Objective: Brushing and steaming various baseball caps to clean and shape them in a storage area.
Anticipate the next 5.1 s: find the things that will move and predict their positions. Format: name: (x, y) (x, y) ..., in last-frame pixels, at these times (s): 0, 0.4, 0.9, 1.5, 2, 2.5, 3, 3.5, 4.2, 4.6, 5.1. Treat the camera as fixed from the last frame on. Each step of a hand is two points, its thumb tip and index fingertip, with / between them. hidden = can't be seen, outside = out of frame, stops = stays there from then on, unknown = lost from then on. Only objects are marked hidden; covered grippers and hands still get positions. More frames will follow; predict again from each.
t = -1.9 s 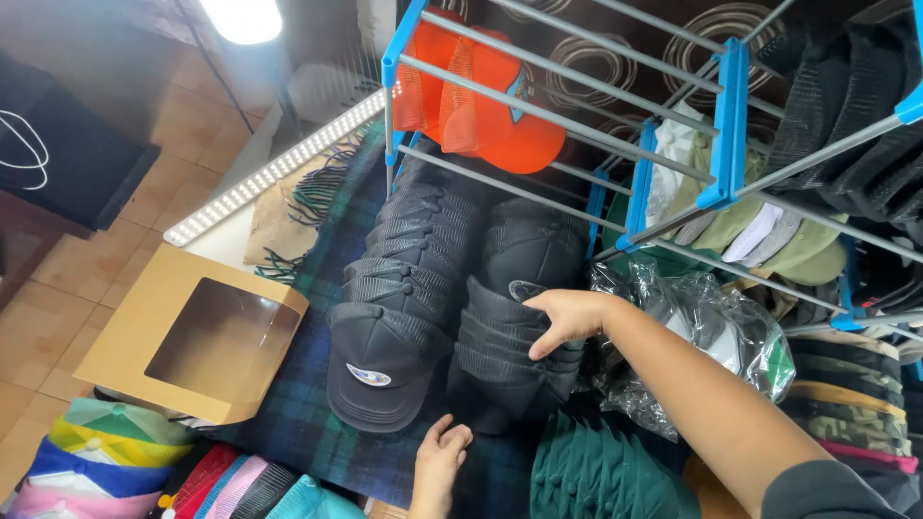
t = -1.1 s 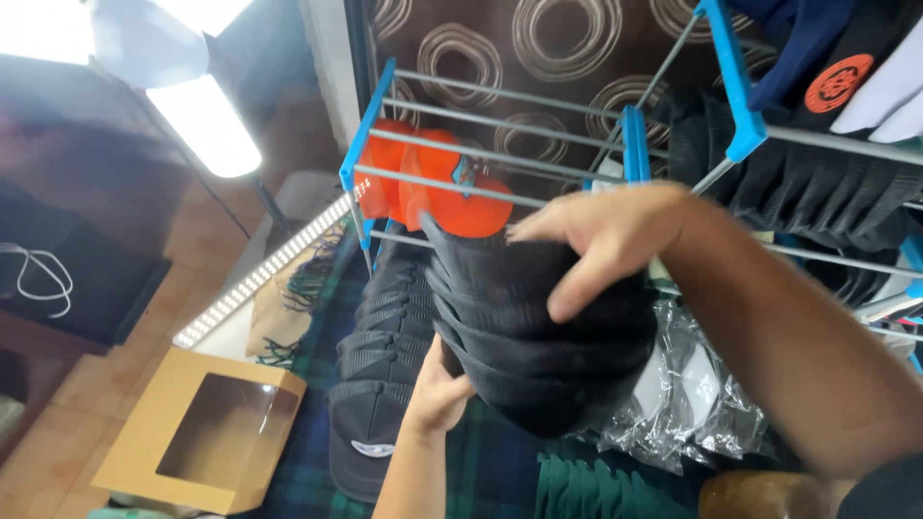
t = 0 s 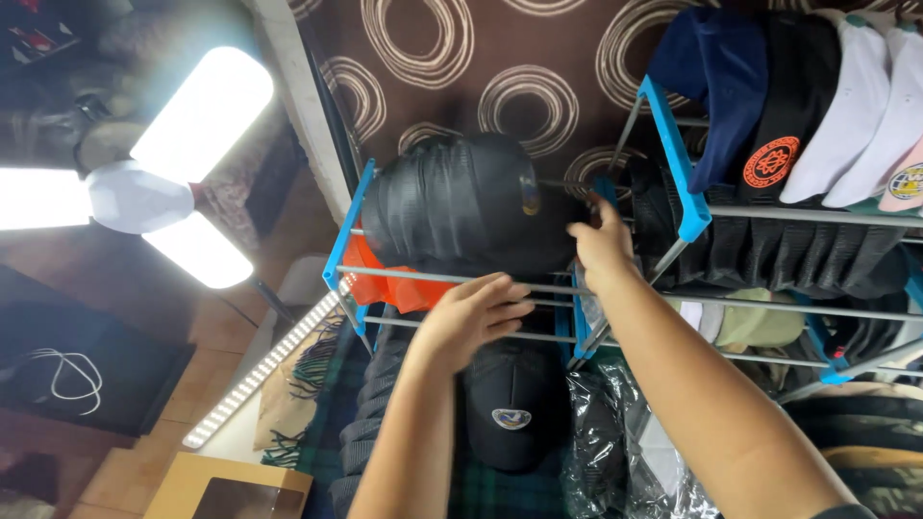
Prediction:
stack of black mesh caps: (473, 206) (481, 212) (457, 209) (446, 220) stops
stack of orange caps: (392, 283) (392, 283) (392, 283) (392, 283) (430, 300) (472, 307) (532, 489) outside outside outside outside
left hand: (512, 273)/(504, 277) (400, 174)/(372, 181) (341, 154)/(337, 148) (388, 341)/(393, 328) (374, 264)/(367, 257) (446, 284)/(433, 282) outside/(481, 508) outside outside outside outside
right hand: (569, 224)/(590, 193) (568, 237)/(590, 196) (529, 257)/(552, 193) (562, 458)/(564, 425) (542, 461)/(539, 431) (575, 431)/(562, 413) (635, 476)/(598, 470) outside outside outside outside

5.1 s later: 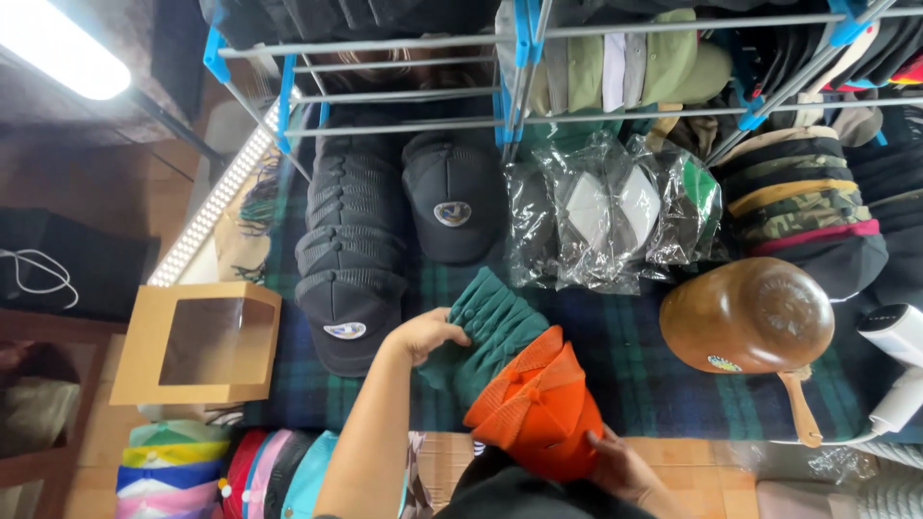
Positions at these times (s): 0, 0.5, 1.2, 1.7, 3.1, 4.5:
stack of orange caps: (538, 407) (461, 317) (455, 313) (444, 314) (511, 291) (511, 291)
stack of green caps: (487, 334) (463, 223) (455, 211) stops
orange mesh cap: hidden hidden hidden hidden (820, 312) (790, 322)
left hand: (470, 341)/(482, 329) (437, 202)/(440, 169) (443, 362)/(420, 347) (429, 353)/(422, 347) (777, 299)/(748, 276) (814, 325)/(781, 288)
right hand: (588, 435)/(576, 414) (490, 356)/(482, 363) (496, 344)/(497, 323) (483, 360)/(478, 347) (897, 260)/(876, 244) (829, 311)/(821, 281)

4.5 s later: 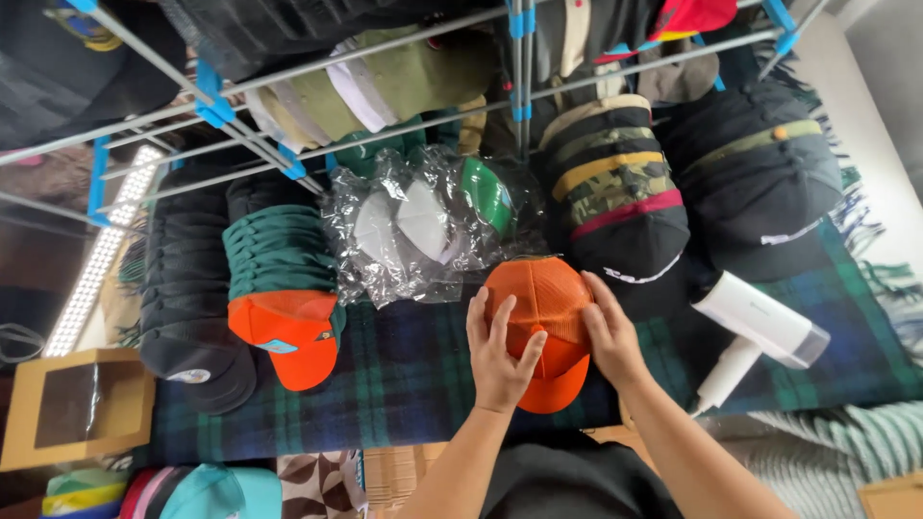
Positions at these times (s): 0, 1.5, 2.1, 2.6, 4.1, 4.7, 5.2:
wooden brush: hidden (547, 293) (463, 349) (464, 338) (611, 287) (612, 335) (572, 409)
left hand: (544, 331)/(511, 297) (539, 359)/(471, 304) (549, 384)/(492, 365) (540, 380)/(493, 369) (556, 373)/(486, 319) (522, 372)/(500, 362) (514, 372)/(500, 359)
right hand: (591, 306)/(588, 274) (595, 314)/(574, 285) (467, 330)/(476, 322) (473, 303)/(492, 303) (632, 316)/(626, 292) (623, 370)/(626, 352) (565, 448)/(582, 429)

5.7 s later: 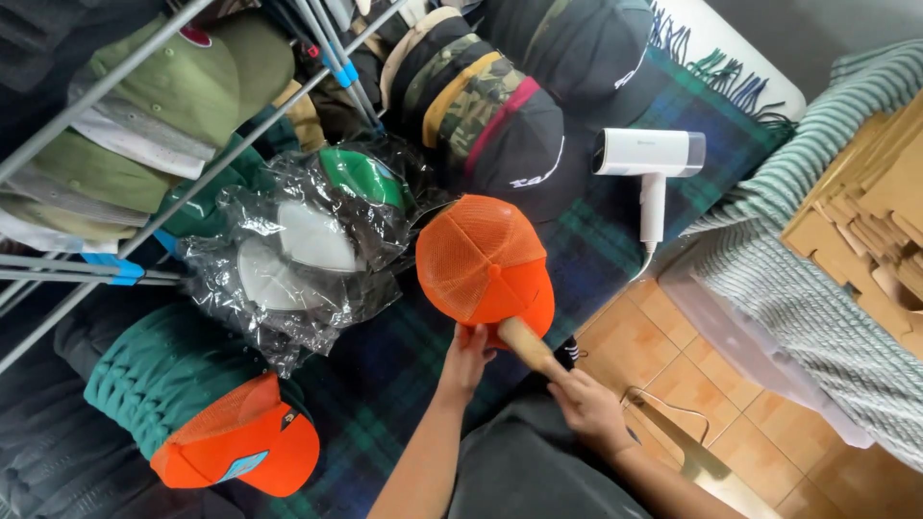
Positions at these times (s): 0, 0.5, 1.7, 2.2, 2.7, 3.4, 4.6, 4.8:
wooden brush: (531, 347) (588, 328) (554, 276) (558, 265) (514, 201) (397, 288) (520, 190) (541, 148)
left hand: (481, 319)/(478, 306) (426, 322)/(470, 325) (489, 322)/(493, 321) (488, 323)/(491, 325) (484, 325)/(488, 324) (505, 323)/(494, 319) (426, 281)/(421, 286) (441, 278)/(423, 281)
right hand: (553, 389)/(547, 361) (608, 374)/(601, 360) (566, 312)/(564, 283) (559, 263)/(554, 238) (544, 213)/(526, 192) (420, 287)/(430, 265) (527, 221)/(525, 226) (537, 197)/(526, 190)

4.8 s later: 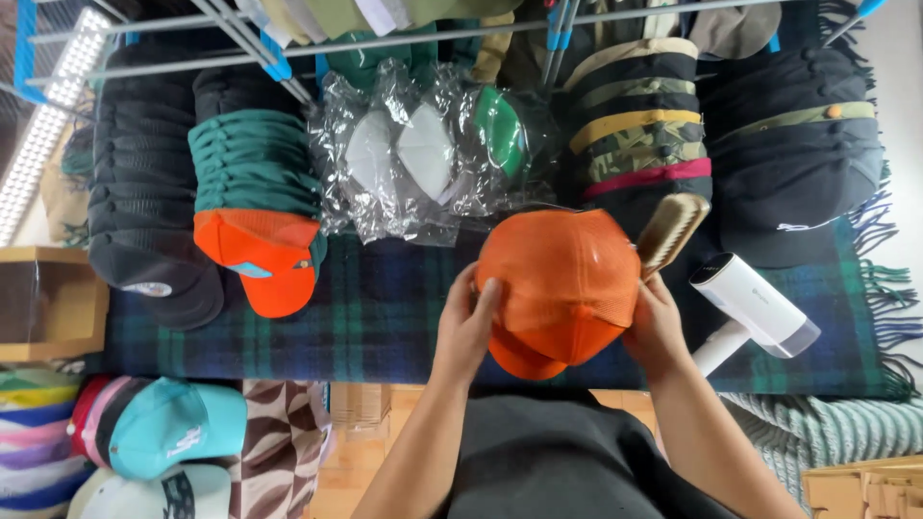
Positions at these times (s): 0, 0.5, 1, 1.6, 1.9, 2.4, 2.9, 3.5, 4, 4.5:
orange mesh cap: (557, 288) (742, 363) (628, 383) (583, 369) (518, 349) (416, 315) (417, 329) (425, 317) (417, 328) (422, 323)
wooden hat form: hidden (545, 273) (544, 273) (444, 301) (405, 302) (395, 284) (382, 264) hidden hidden hidden
wooden brush: (669, 234) (721, 249) (627, 239) (522, 213) (466, 217) (498, 240) (517, 237) (487, 254) (479, 279) (562, 349)
left hand: (503, 273)/(485, 260) (486, 282)/(475, 262) (484, 228)/(508, 222) (365, 310)/(380, 281) (347, 314)/(359, 283) (314, 304)/(344, 281) (328, 298)/(348, 278) (358, 289)/(368, 286) (440, 382)/(372, 337) (442, 374)/(363, 340)
right hand: (630, 270)/(626, 256) (697, 275)/(664, 254) (640, 242)/(607, 226) (571, 238)/(557, 225) (510, 237)/(501, 224) (499, 277)/(497, 263) (500, 269)/(501, 258) (486, 290)/(493, 272) (506, 312)/(498, 277) (578, 375)/(566, 356)

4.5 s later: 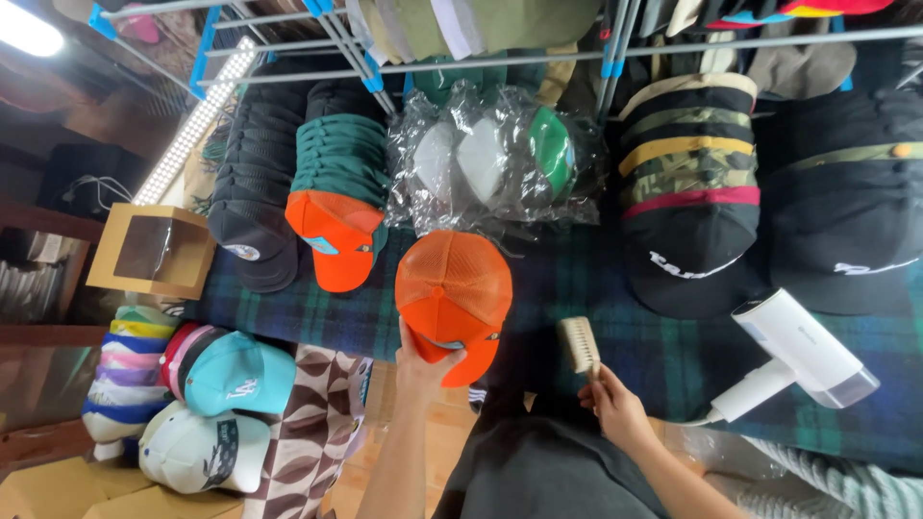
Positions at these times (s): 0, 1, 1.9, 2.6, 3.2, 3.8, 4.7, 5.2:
orange mesh cap: (453, 303) (453, 302) (425, 301) (420, 295) (429, 300) (435, 299) (441, 297) (429, 285)
wooden brush: (581, 350) (597, 313) stops
white handheld steamer: (802, 352) (796, 342) (548, 295) (552, 310) (529, 221) (412, 195) (332, 196) (362, 197)
left hand: (463, 350)/(400, 311) (463, 354)/(409, 321) (428, 293)/(414, 251) (421, 291)/(412, 245) (435, 298)/(414, 246) (432, 289)/(383, 264) (352, 244)/(337, 200) (349, 232)/(363, 221)
right hand: (596, 381)/(587, 363) (746, 361)/(766, 379) (545, 347)/(551, 338) (548, 355)/(552, 345) (550, 270)/(558, 247) (456, 223)/(461, 189) (436, 272)/(437, 257) (421, 271)/(430, 243)

